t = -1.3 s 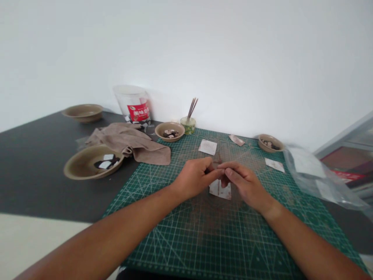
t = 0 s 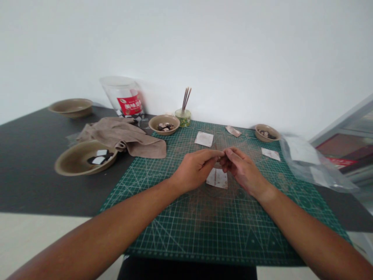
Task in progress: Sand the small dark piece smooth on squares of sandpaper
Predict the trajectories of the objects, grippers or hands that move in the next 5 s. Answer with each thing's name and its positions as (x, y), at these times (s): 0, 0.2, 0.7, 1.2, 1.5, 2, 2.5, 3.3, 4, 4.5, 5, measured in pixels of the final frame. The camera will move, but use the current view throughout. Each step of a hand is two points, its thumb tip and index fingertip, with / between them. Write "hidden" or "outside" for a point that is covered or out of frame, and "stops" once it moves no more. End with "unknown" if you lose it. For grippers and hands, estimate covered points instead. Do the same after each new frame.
left hand: (216, 159)/(224, 156) (216, 159)/(225, 155) (226, 165)/(227, 156) (224, 162)/(222, 165) (222, 155)/(216, 165) (224, 164)/(220, 154) (227, 169)/(221, 169) (225, 166)/(224, 174) (224, 168)/(228, 171) (231, 175)/(222, 171) (228, 171)/(231, 170)
right hand: (227, 151)/(222, 156) (227, 151)/(221, 159) (220, 157)/(219, 167) (217, 160)/(216, 172) (218, 161)/(217, 173) (240, 149)/(210, 155) (236, 154)/(209, 150) (243, 152)/(208, 171) (244, 149)/(210, 170) (233, 155)/(203, 166) (241, 148)/(217, 185)

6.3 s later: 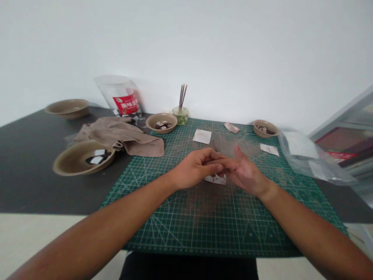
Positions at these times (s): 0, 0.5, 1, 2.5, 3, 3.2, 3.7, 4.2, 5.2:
creased square of sandpaper with pale backing: (216, 178) (216, 178) (216, 178) (215, 174) (215, 150) stops
left hand: (225, 169)/(224, 165) (219, 154)/(210, 163) (212, 148)/(211, 146) (206, 173)/(217, 160) (210, 155)/(209, 144) (210, 154)/(211, 150) (203, 152)/(207, 150) (208, 146)/(203, 137) (211, 154)/(205, 152)
right hand: (235, 145)/(208, 174) (239, 142)/(218, 148) (234, 138)/(234, 152) (223, 153)/(220, 149) (224, 153)/(221, 150) (223, 154)/(223, 149) (225, 155)/(221, 154) (228, 156)/(226, 158) (223, 153)/(222, 152)

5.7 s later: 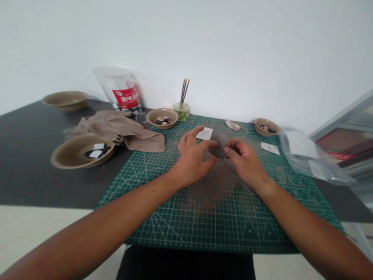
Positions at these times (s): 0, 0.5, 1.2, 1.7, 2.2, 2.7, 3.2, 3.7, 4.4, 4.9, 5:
creased square of sandpaper with pale backing: (217, 150) (216, 146) (213, 146) (215, 150) (213, 151) (212, 144) (205, 136) (207, 149) hidden hidden hidden
left hand: (214, 159)/(213, 151) (215, 156)/(208, 159) (210, 145)/(206, 146) (215, 151)/(216, 147) (212, 151)/(214, 148) (208, 147)/(209, 143) (200, 138)/(198, 137) (205, 142)/(205, 137) (227, 160)/(224, 167) stops
right hand: (225, 150)/(224, 149) (225, 150)/(225, 149) (232, 143)/(229, 141) (227, 143)/(212, 148) (236, 136)/(221, 141) (217, 161)/(211, 147) (211, 174)/(206, 163) (209, 185)/(207, 179) (205, 190)/(202, 184) (208, 191)/(206, 188) (208, 191)/(205, 187)

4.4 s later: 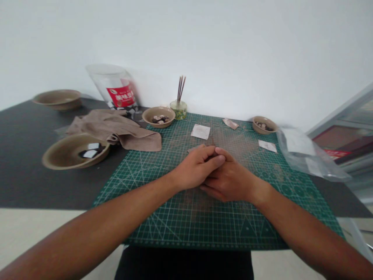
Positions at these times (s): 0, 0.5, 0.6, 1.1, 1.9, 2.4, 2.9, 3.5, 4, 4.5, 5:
creased square of sandpaper with pale backing: hidden hidden hidden (205, 151) (207, 142) (216, 141) (217, 148) (215, 146) (216, 151) (217, 152) (219, 162)
left hand: (224, 158)/(222, 165) (221, 157)/(221, 167) (221, 158)/(220, 167) (207, 156)/(202, 147) (198, 138)/(197, 142) (210, 144)/(206, 143) (210, 148)/(206, 157) (211, 146)/(207, 144) (210, 148)/(209, 143) (208, 148)/(208, 145) (222, 158)/(219, 155)
right hand: (203, 189)/(199, 182) (206, 190)/(203, 187) (206, 190)/(203, 186) (222, 155)/(215, 146) (220, 149)/(215, 142) (226, 141)/(225, 144) (226, 144)/(228, 153) (223, 147)/(217, 144) (227, 149)/(221, 146) (229, 151)/(224, 152) (227, 156)/(220, 159)

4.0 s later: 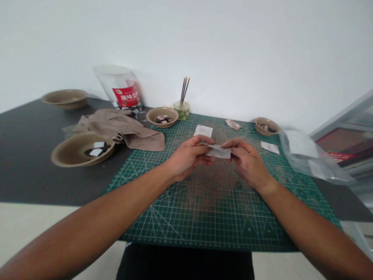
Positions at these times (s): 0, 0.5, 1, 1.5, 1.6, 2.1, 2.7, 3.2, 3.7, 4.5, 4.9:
creased square of sandpaper with pale backing: (219, 152) (220, 152) (222, 163) (220, 163) (220, 163) (222, 162) (226, 161) (223, 158) (218, 155) stops
left hand: (213, 149)/(212, 143) (211, 148)/(211, 145) (225, 159)/(221, 155) (222, 157)/(225, 158) (220, 158)/(225, 157) (210, 169)/(225, 155) (218, 164)/(226, 158) (210, 162)/(213, 161) (212, 156)/(216, 152) (220, 152)/(220, 149) (221, 154)/(218, 154)
right hand: (229, 150)/(224, 147) (232, 152)/(226, 152) (230, 156)/(223, 160) (231, 157)/(226, 162) (232, 158)/(226, 162) (234, 157)/(229, 160) (235, 156)/(232, 157) (232, 153)/(228, 146) (227, 154)/(219, 152) (226, 152)/(221, 152) (224, 154)/(218, 155)

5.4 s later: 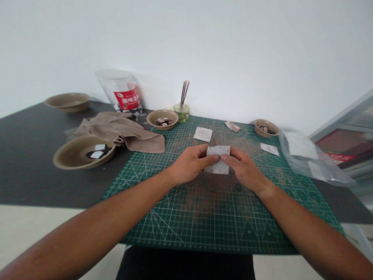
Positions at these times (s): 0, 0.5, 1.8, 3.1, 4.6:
creased square of sandpaper with pale backing: (218, 159) (217, 156) (220, 150) (215, 158) (214, 153)
left hand: (222, 159)/(218, 160) (218, 151)/(213, 157) (204, 165)/(213, 153) (214, 154)/(214, 154) (213, 145)/(207, 157)
right hand: (221, 157)/(213, 154) (221, 156)/(214, 156) (225, 149)/(218, 148) (219, 156)/(212, 155) (222, 150)/(220, 158)

